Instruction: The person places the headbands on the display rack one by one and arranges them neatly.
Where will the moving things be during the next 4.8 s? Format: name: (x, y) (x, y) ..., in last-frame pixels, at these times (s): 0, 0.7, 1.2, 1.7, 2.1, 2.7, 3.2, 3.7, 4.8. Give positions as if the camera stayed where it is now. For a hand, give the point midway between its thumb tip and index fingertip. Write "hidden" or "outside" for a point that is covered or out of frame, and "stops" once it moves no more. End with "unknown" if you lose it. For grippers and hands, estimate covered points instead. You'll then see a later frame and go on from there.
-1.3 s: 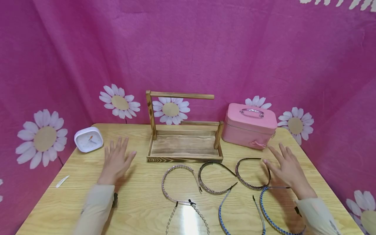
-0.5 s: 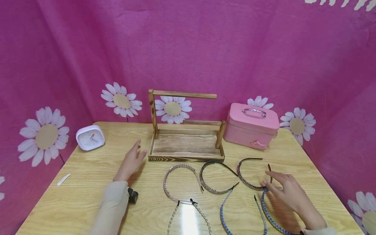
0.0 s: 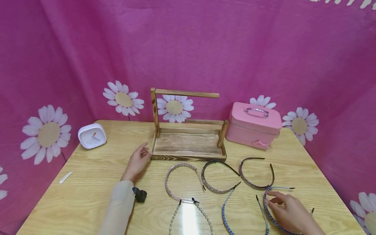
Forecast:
blue beaded headband: (272, 221) (272, 221) (273, 218) (273, 216) (275, 204) (275, 177) (261, 146) (250, 127) (227, 89)
right hand: (263, 194) (272, 213) unknown

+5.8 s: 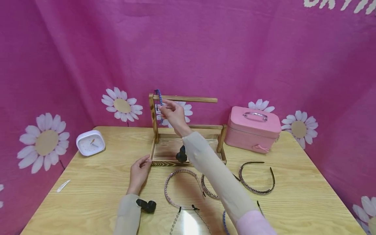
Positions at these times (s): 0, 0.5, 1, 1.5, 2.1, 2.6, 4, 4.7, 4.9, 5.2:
black headband with purple beads: (248, 189) (248, 189) (248, 189) (248, 189) (248, 189) (248, 189) (248, 189) (250, 186) (250, 186) (253, 178)
right hand: (164, 104) (162, 104) (161, 107) (172, 121) (195, 155) (234, 172) (255, 188) (251, 189) (251, 188) (254, 181)

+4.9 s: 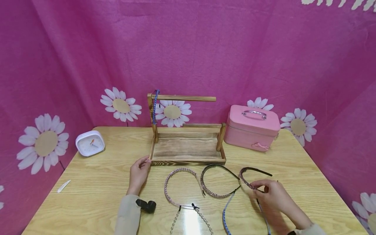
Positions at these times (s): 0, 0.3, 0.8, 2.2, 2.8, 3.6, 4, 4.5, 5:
black headband with purple beads: (246, 183) (250, 175) (258, 161) (236, 107) (223, 96) (191, 95) (177, 97) (165, 98) (163, 98)
right hand: (250, 186) (254, 179) (259, 162) (238, 112) (224, 104) (194, 101) (181, 102) (169, 101) (166, 103)

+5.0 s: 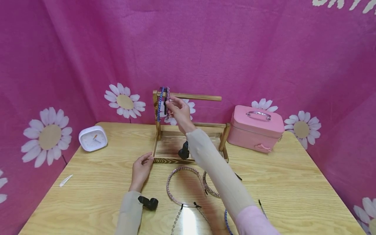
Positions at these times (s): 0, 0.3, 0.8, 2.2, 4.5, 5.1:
blue beaded headband: (229, 230) (229, 230) (229, 230) (229, 230) hidden (256, 206)
right hand: (171, 100) (170, 101) (176, 104) (229, 159) unknown

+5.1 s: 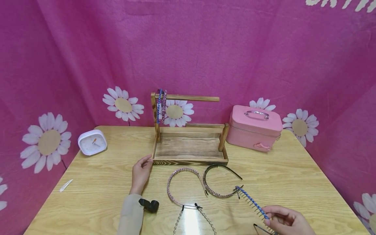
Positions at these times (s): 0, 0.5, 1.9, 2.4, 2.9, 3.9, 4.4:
blue beaded headband: (257, 206) (264, 186) (244, 114) (232, 97) (208, 92) (173, 100) (172, 101)
right hand: (262, 211) (265, 190) (242, 114) (231, 99) (209, 94) (176, 101) (176, 103)

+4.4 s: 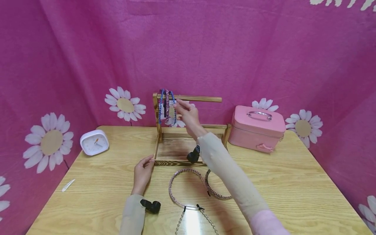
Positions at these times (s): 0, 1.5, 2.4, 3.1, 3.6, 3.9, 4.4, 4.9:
black headband with pink beads: (209, 190) (209, 190) (209, 190) (212, 185) (222, 174) (235, 166) (253, 148) (250, 123)
right hand: (178, 103) (217, 177) (218, 192) (219, 188) (227, 178) (239, 171) (255, 155) (251, 131)

